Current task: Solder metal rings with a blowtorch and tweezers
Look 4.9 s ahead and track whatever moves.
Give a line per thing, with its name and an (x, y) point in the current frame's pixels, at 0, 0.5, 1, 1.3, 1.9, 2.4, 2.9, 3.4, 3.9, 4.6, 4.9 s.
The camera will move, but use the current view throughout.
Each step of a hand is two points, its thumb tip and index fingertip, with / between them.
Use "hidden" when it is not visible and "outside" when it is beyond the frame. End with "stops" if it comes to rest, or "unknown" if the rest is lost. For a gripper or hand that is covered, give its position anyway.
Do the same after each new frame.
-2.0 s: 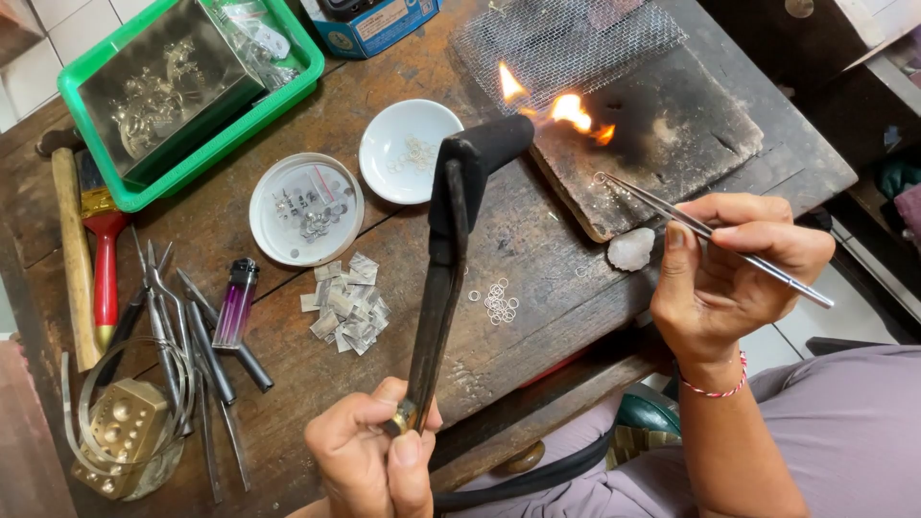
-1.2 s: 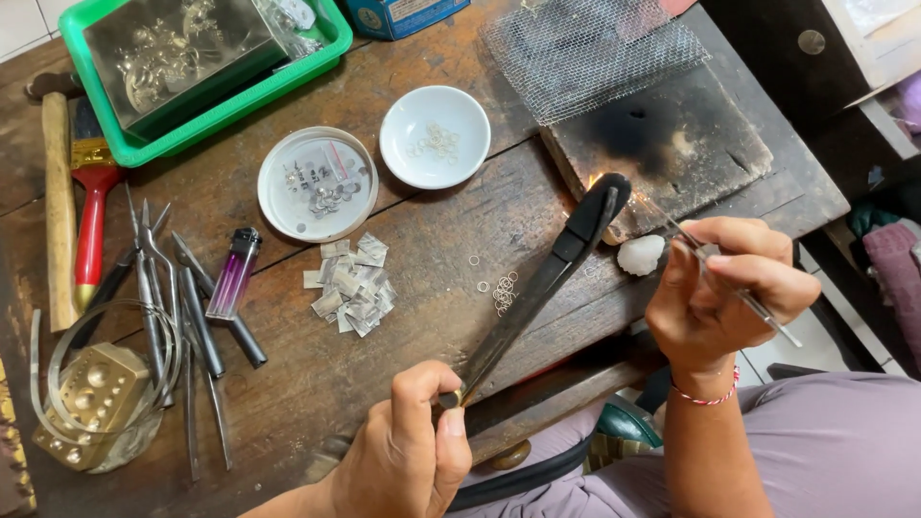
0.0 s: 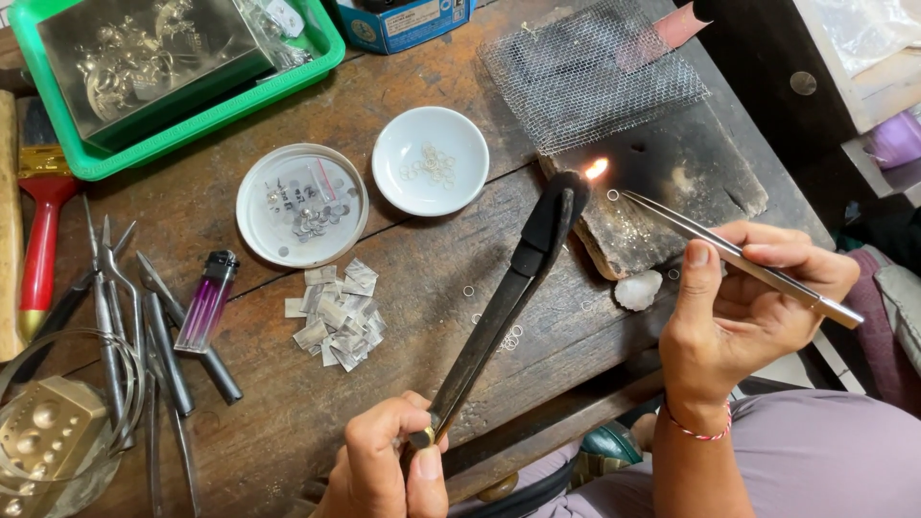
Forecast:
black blowtorch: (507, 298) (512, 298) (524, 295) (541, 306) (537, 302) (535, 302) (535, 302) (531, 298) (521, 294) (528, 299) (545, 297)
steel tweezers: (741, 259) (710, 278) (668, 301) (737, 275) (730, 269) (725, 277) (728, 274) (740, 307) (784, 358) (812, 355) (820, 306)
small silver ring: (613, 194) (627, 189) (613, 197) hidden hidden hidden hidden hidden (677, 264) stops
small silver ring: (673, 273) (673, 273) (673, 273) (673, 273) (673, 273) (673, 273) (673, 273) (673, 273) (673, 273) (698, 275) (682, 230)
left hand: (421, 449)/(415, 416) (429, 449)/(423, 415) (439, 453)/(435, 412) (448, 452)/(446, 415) (447, 453)/(441, 412) (444, 451)/(441, 414) (446, 454)/(439, 417) (452, 450)/(446, 406) (449, 446)/(437, 399) (456, 451)/(445, 404) (464, 451)/(455, 403)
right hand: (708, 236)/(764, 259) (689, 261)/(726, 285) (656, 289)/(677, 313) (710, 254)/(760, 276) (700, 247)/(751, 270) (690, 254)/(740, 276) (698, 252)/(742, 274) (706, 283)/(768, 313) (750, 322)/(795, 353) (769, 327)/(820, 354) (774, 271)/(855, 310)

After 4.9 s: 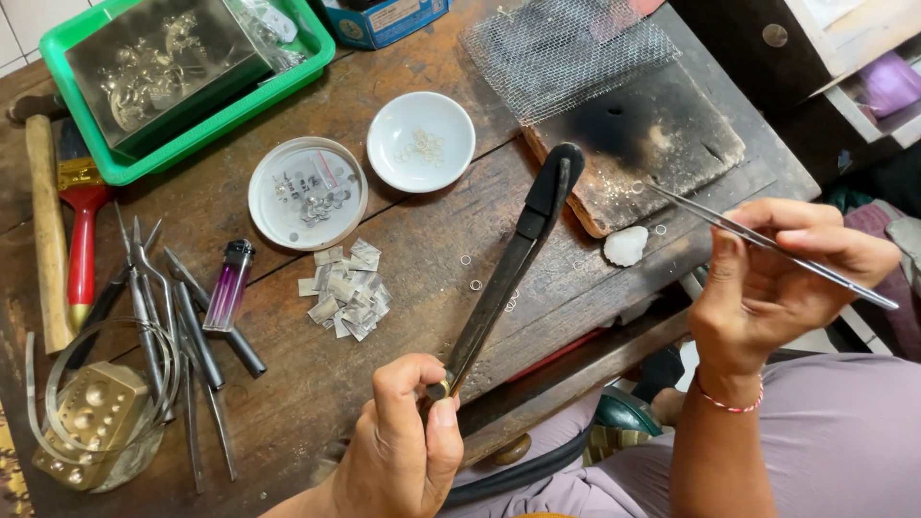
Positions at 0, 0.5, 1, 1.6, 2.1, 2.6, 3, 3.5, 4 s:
black blowtorch: (514, 263) (532, 266) (528, 267) (533, 271) (532, 270) (510, 243) (508, 235) (509, 234) (515, 231)
steel tweezers: (771, 246) (707, 224) (701, 224) (702, 225) (703, 225) (681, 259) (587, 317) (673, 301) (650, 299)
small silver ring: (638, 187) hidden hidden hidden hidden (569, 197) hidden hidden hidden
left hand: (444, 412)/(435, 369) (450, 409)/(446, 372) (447, 408)/(441, 370) (452, 409)/(446, 370) (453, 408)/(447, 369) (433, 401)/(423, 365) (427, 396)/(417, 366) (428, 396)/(418, 358) (433, 388)/(423, 352)
right hand: (729, 218)/(800, 245) (681, 204)/(724, 227) (671, 204)/(718, 228) (670, 207)/(718, 226) (670, 206)/(715, 227) (648, 242)/(701, 260) (544, 303)/(576, 309) (646, 284)/(693, 302) (622, 287)/(667, 296)

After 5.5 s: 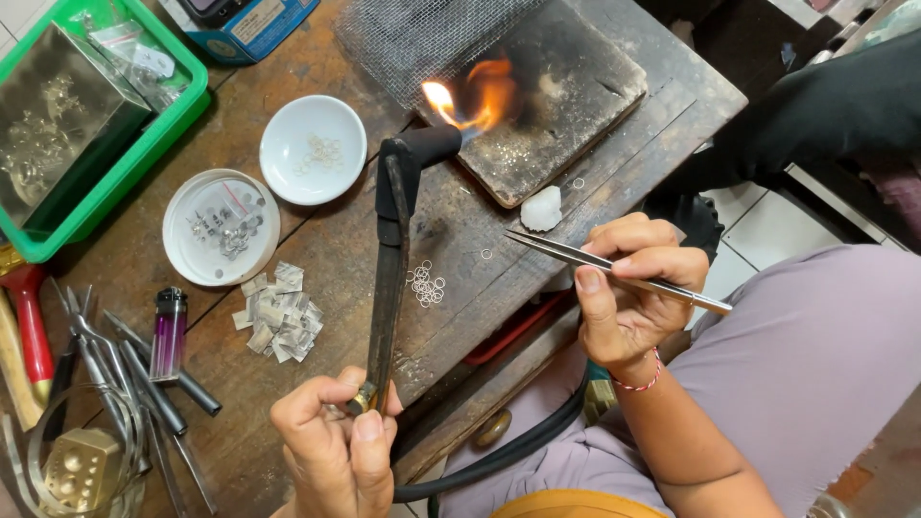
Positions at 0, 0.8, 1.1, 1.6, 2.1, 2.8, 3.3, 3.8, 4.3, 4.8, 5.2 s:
black blowtorch: (391, 259) (388, 275) (406, 282) (408, 281) (419, 271) (416, 274) (378, 277) (398, 307) (393, 323) (397, 313) (409, 292)
steel tweezers: (617, 270) (611, 276) (619, 290) (632, 279) (573, 249) (592, 262) (388, 284) (285, 200) (289, 197) (294, 204) (323, 234)
left hand: (374, 422)/(344, 389) (373, 432)/(352, 408) (377, 443)/(360, 407) (373, 437)/(356, 403) (380, 433)/(361, 392) (375, 440)/(358, 398) (369, 423)/(352, 400) (389, 434)/(363, 404) (385, 441)/(357, 411) (382, 440)/(359, 410) (388, 430)/(364, 398)
right hand: (591, 269)/(629, 270) (589, 272)/(615, 276) (595, 286)/(630, 290) (605, 269)/(644, 279) (553, 227)/(557, 240) (569, 242)/(579, 250) (381, 276)/(360, 289) (289, 205)/(264, 211) (283, 199)/(273, 208) (289, 205)/(279, 216) (310, 235)/(302, 239)

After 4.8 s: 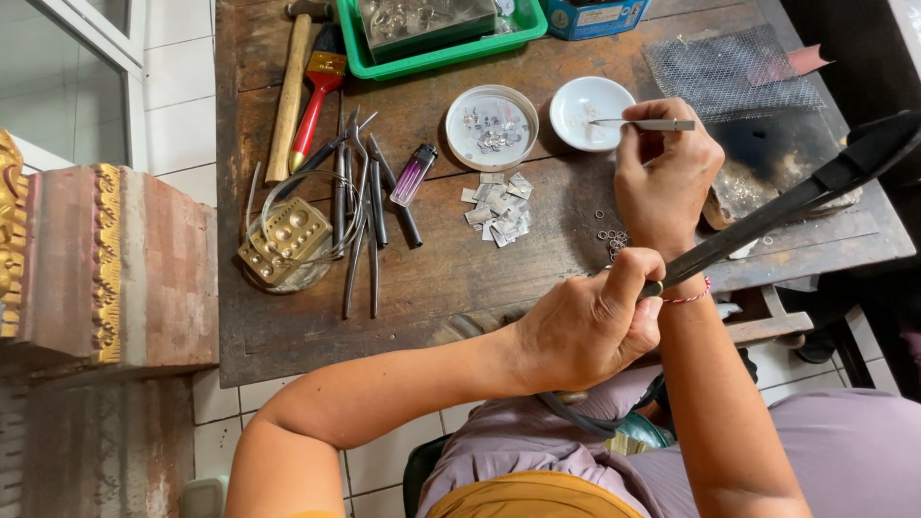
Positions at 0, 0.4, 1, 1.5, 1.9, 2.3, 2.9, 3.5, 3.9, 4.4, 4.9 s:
black blowtorch: (784, 209) (791, 202) (749, 193) (719, 206) (724, 218) (730, 215) (718, 213) (690, 226) (687, 238) (691, 240) (699, 248)
steel tweezers: (642, 124) (673, 150) (794, 260) (797, 282) (773, 271) (768, 268) (801, 281) outside (912, 251) (904, 251) (908, 257)
small silver ring: hidden hidden hidden hidden (689, 210) (691, 210) (757, 195) (828, 178) (832, 172) (848, 167) (869, 177)
left hand: (650, 309)/(651, 277) (652, 306)/(653, 272) (644, 294)/(639, 270) (624, 308)/(618, 277) (620, 318)/(618, 283) (624, 317)/(620, 281) (622, 311)/(618, 280) (617, 315)/(606, 287) (614, 319)/(603, 293) (620, 320)/(607, 295) (617, 328)/(612, 299)
right hand: (632, 123)/(625, 126) (660, 147)/(652, 146) (770, 241)/(776, 239) (768, 266)/(814, 280) (748, 258)/(781, 271) (745, 255)/(779, 266) (774, 263)/(807, 277) outside (894, 232)/outside (886, 230)/(908, 251) (882, 233)/(909, 252)

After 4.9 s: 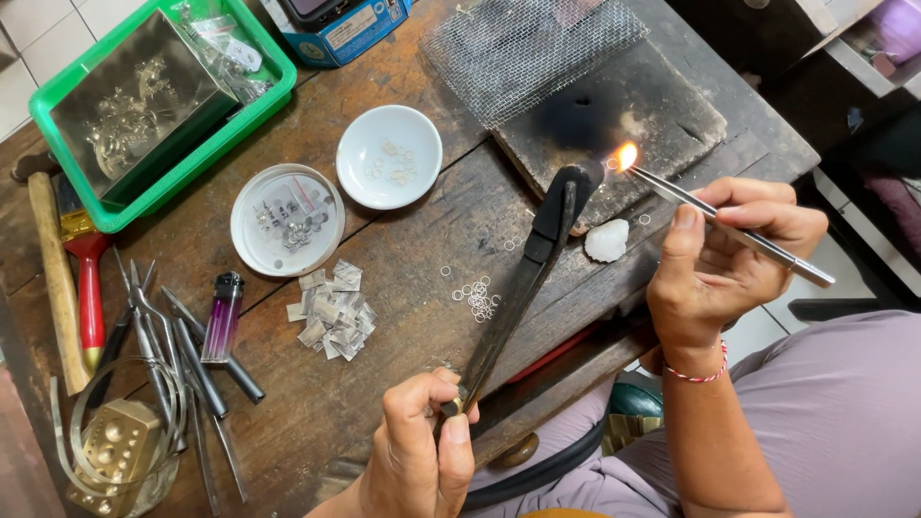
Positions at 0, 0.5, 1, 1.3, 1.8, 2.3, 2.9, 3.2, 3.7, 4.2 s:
black blowtorch: (522, 283) (498, 270) (494, 266) (496, 266) (508, 271) (490, 282) (510, 278) (516, 285) (520, 282) (434, 273)
steel tweezers: (731, 227) (760, 270) (737, 295) (735, 295) (772, 266) (701, 229) (685, 237) (687, 242) (687, 240) (688, 229)
small silver ring: (643, 219) (643, 219) (643, 219) (653, 219) (650, 186) (596, 163) (586, 168) stops
small silver ring: (627, 178) (641, 202) (660, 228) (660, 228) (660, 228) (660, 228) hidden hidden hidden hidden
left hand: (455, 427)/(445, 389) (447, 419)/(437, 386) (450, 416)/(440, 386) (452, 416)/(442, 386) (459, 419)/(452, 383) (431, 437)/(422, 401) (442, 432)/(435, 393) (449, 432)/(442, 393) (447, 436)/(440, 393) (410, 446)/(382, 417)
right hand: (695, 207)/(732, 219) (730, 244)/(789, 272) (707, 273)/(750, 293) (700, 272)/(743, 293) (742, 239)/(798, 273) (675, 211)/(720, 232) (653, 218)/(700, 237) (651, 219)/(692, 236) (651, 218)/(691, 235) (661, 212)/(708, 232)

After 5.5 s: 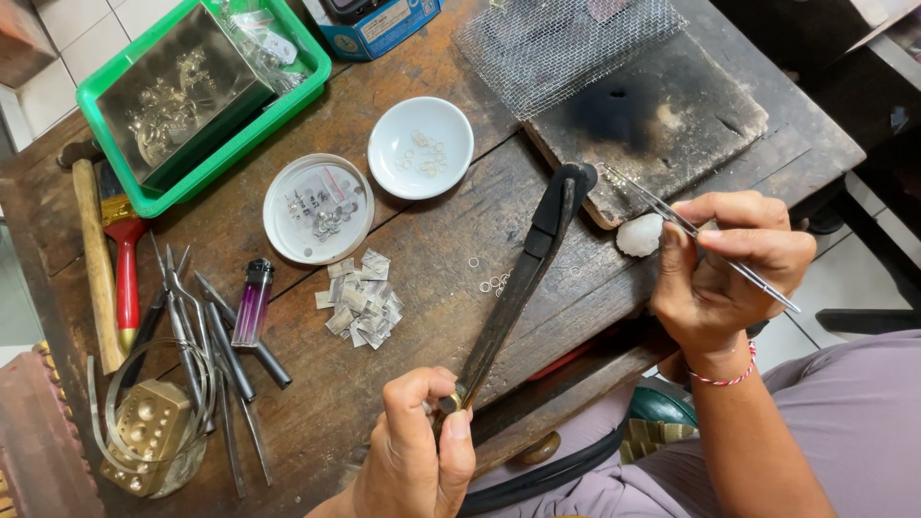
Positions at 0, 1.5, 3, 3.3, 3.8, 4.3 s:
black blowtorch: (521, 281) (490, 275) (483, 246) (491, 245) (491, 249) (497, 258)
steel tweezers: (708, 242) (713, 244) (627, 278) (625, 278) (623, 275) (632, 276)
left hand: (456, 424)/(444, 380) (440, 428)/(424, 392) (420, 417)/(406, 386) (427, 415)/(413, 377) (430, 410)/(420, 379) (439, 409)/(430, 371)
right hand: (673, 224)/(716, 240) (673, 222)/(718, 242) (599, 261)/(637, 273) (589, 261)/(629, 273) (586, 258)/(620, 267) (597, 262)/(642, 272)

